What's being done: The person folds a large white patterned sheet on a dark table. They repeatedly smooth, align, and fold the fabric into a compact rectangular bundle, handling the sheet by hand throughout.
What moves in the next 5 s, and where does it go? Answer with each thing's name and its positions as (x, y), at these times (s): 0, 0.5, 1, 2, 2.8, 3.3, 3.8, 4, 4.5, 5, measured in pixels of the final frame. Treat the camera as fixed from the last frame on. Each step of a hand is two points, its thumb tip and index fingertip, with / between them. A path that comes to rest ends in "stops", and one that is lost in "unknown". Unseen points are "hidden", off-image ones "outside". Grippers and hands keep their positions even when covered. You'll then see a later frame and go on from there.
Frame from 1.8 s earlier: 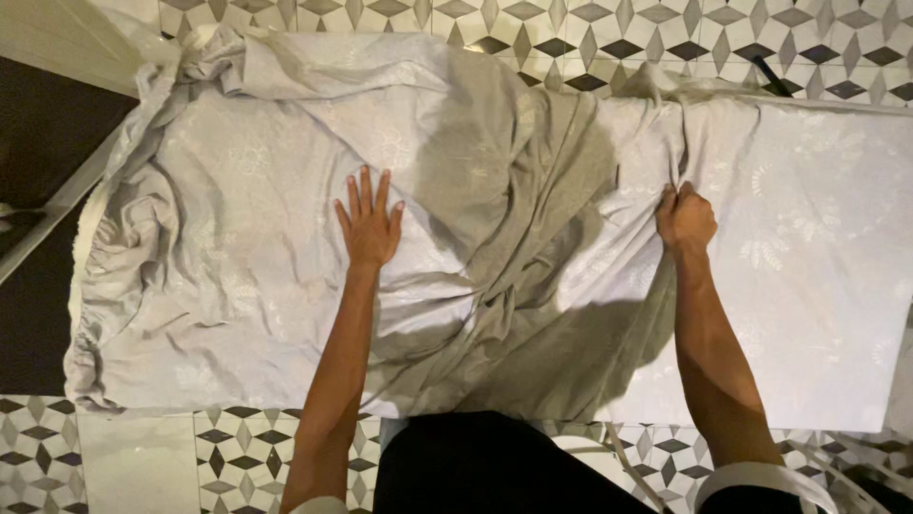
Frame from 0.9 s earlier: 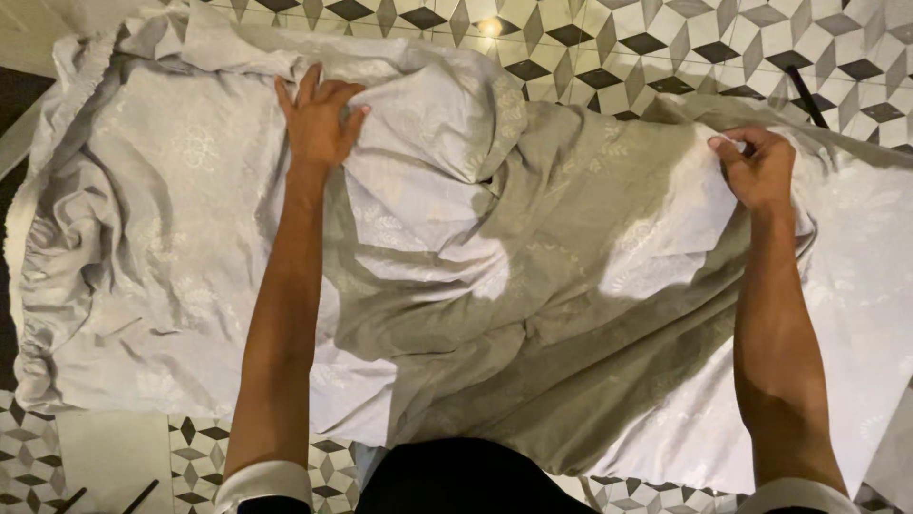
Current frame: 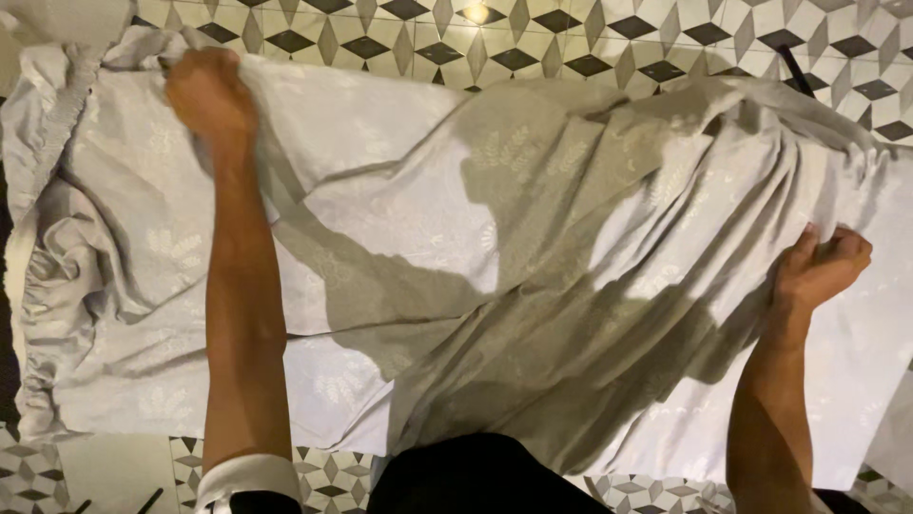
white patterned fitted sheet: (464, 264) (472, 285) (487, 289) (528, 381) (516, 356) (497, 351) (486, 327) (480, 317) (482, 320) (486, 323)
left hand: (226, 56)/(229, 55) (411, 238)/(393, 200) (364, 358)/(329, 329) (291, 466)/(281, 468) (271, 429)/(277, 435) (154, 428)/(154, 430) (283, 377)/(241, 354) (237, 396)/(200, 380) (275, 412)/(246, 399) (242, 356)/(208, 340)
right hand: (816, 235)/(837, 227) (823, 253)/(869, 235) (623, 376)/(670, 372) outside (552, 444)/(552, 439) (597, 473)/(600, 470) (551, 391)/(570, 382) (632, 388)/(642, 385) (545, 360)/(560, 340) (463, 374)/(469, 356)

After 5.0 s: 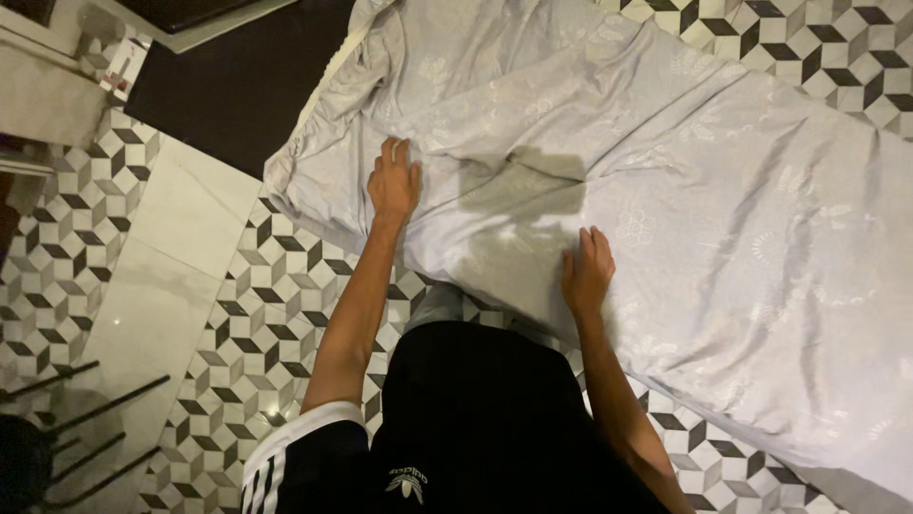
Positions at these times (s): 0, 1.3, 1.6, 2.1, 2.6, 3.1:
white patterned fitted sheet: (613, 197) (551, 172) (545, 164) (537, 158) (524, 160) (513, 150)
left hand: (417, 165)/(406, 138) (301, 89)/(286, 73) (339, 61)/(321, 35) (325, 58)/(317, 45) (277, 5)/(294, 16) (241, 5)/(244, 12)
right hand: (568, 253)/(583, 232) (466, 216)/(482, 194) (476, 214)/(481, 203) (509, 257)/(517, 247) (458, 157)/(469, 133) (528, 182)/(531, 177)

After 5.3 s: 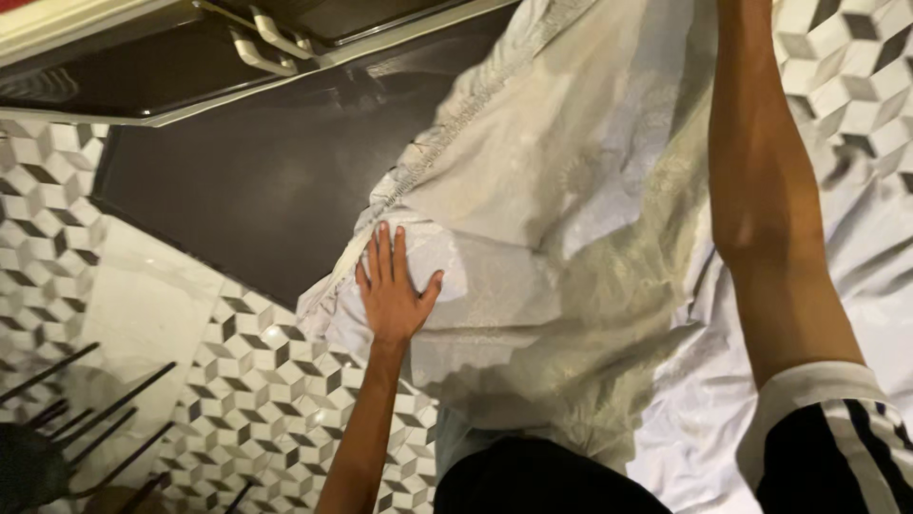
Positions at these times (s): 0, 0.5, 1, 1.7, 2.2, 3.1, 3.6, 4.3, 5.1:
white patterned fitted sheet: (671, 286) (682, 283) (696, 289) (784, 431) (780, 424) (798, 417) (853, 395) (852, 377) (787, 354)
left hand: (442, 272)/(399, 228) (447, 259)/(398, 217) (432, 291)/(398, 250) (467, 310)/(437, 273) (530, 389)/(522, 351) (620, 486)/(635, 450) (653, 459)/(666, 433) (739, 200)/(758, 159) (725, 149)/(745, 94)

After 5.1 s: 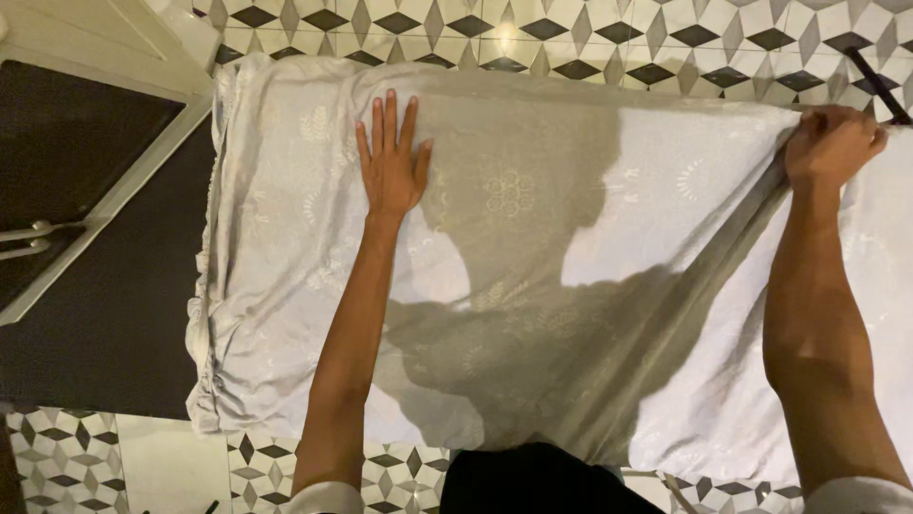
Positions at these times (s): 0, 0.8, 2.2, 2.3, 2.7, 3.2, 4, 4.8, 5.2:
white patterned fitted sheet: (571, 271) (584, 285) (596, 280) (596, 281) (586, 277) (603, 266) (555, 272) (563, 308) (566, 296)
left hand: (425, 141)/(408, 100) (450, 137)/(431, 94) (586, 203)/(587, 166) (588, 202)/(586, 164) (595, 141)/(590, 99) (590, 122)/(582, 80) (655, 423)/(672, 386) (667, 457)/(654, 440) (679, 444)/(676, 439)
right hand: (811, 124)/(809, 119) (847, 192)/(858, 161) outside outside (820, 112)/(814, 106) outside (821, 427)/(852, 419) (902, 464)/outside outside

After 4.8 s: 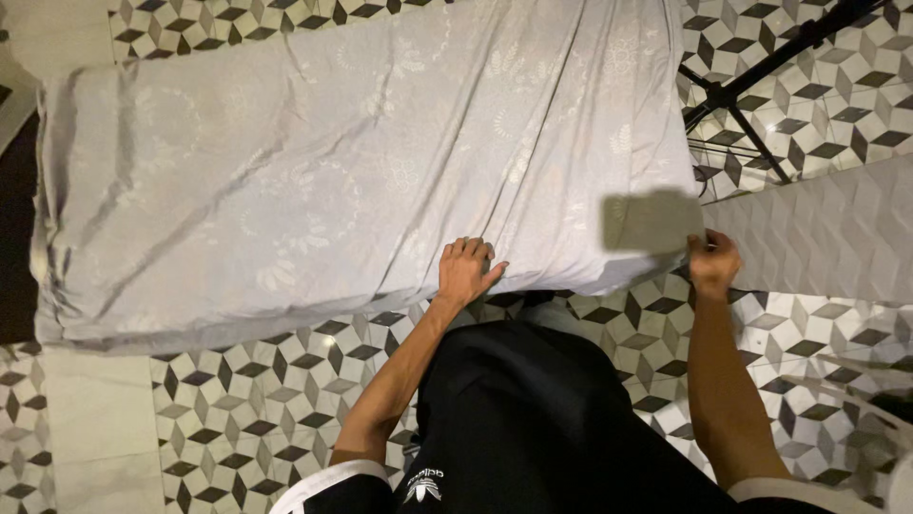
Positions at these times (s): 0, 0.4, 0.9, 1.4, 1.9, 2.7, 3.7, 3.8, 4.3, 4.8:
white patterned fitted sheet: (385, 164) (384, 154) (373, 161) (366, 157) (346, 163) (356, 163) (392, 173) (392, 171) (403, 171) (414, 167)
left hand: (504, 269)/(489, 258) (519, 265)/(515, 261) (547, 285)/(545, 280) (403, 267)/(391, 255) (383, 288)/(360, 264) (320, 278)/(297, 259) (471, 169)/(457, 141) (478, 163)/(465, 135) (497, 118)/(484, 92) (493, 101)/(480, 75)
right hand: (694, 231)/(707, 229) (718, 226)/(722, 229) (686, 218)/(691, 220) (714, 213)/(711, 218) (689, 236)/(694, 247) (746, 249)/(753, 248) (708, 181)/(707, 188) (715, 173)/(707, 179) (679, 22)/(679, 12) (686, 21)/(690, 28)

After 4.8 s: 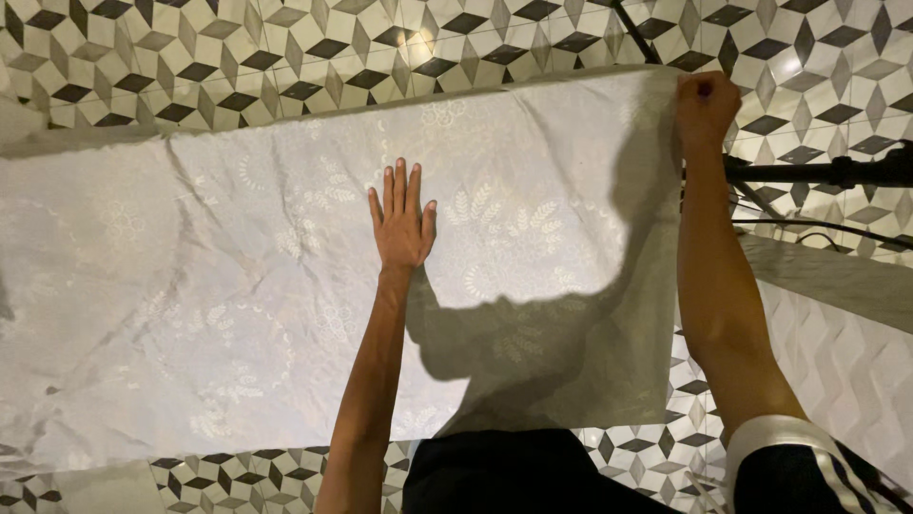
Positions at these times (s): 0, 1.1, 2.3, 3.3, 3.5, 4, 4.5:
white patterned fitted sheet: (342, 274) (322, 281) (268, 328) (232, 295) (229, 294) (209, 311) (126, 374)
left hand: (432, 202)/(417, 167) (298, 362)/(275, 340) (211, 446)/(185, 441) (84, 424)/(65, 424) (89, 416)/(80, 420) (85, 447)/(96, 448) (2, 477)/(15, 458)
right hand: (686, 77)/(691, 85) (525, 302)/(541, 272) (339, 387)/(332, 354) (232, 393)/(228, 362) (228, 391)/(225, 361) (208, 386)/(206, 367) outside/(64, 492)

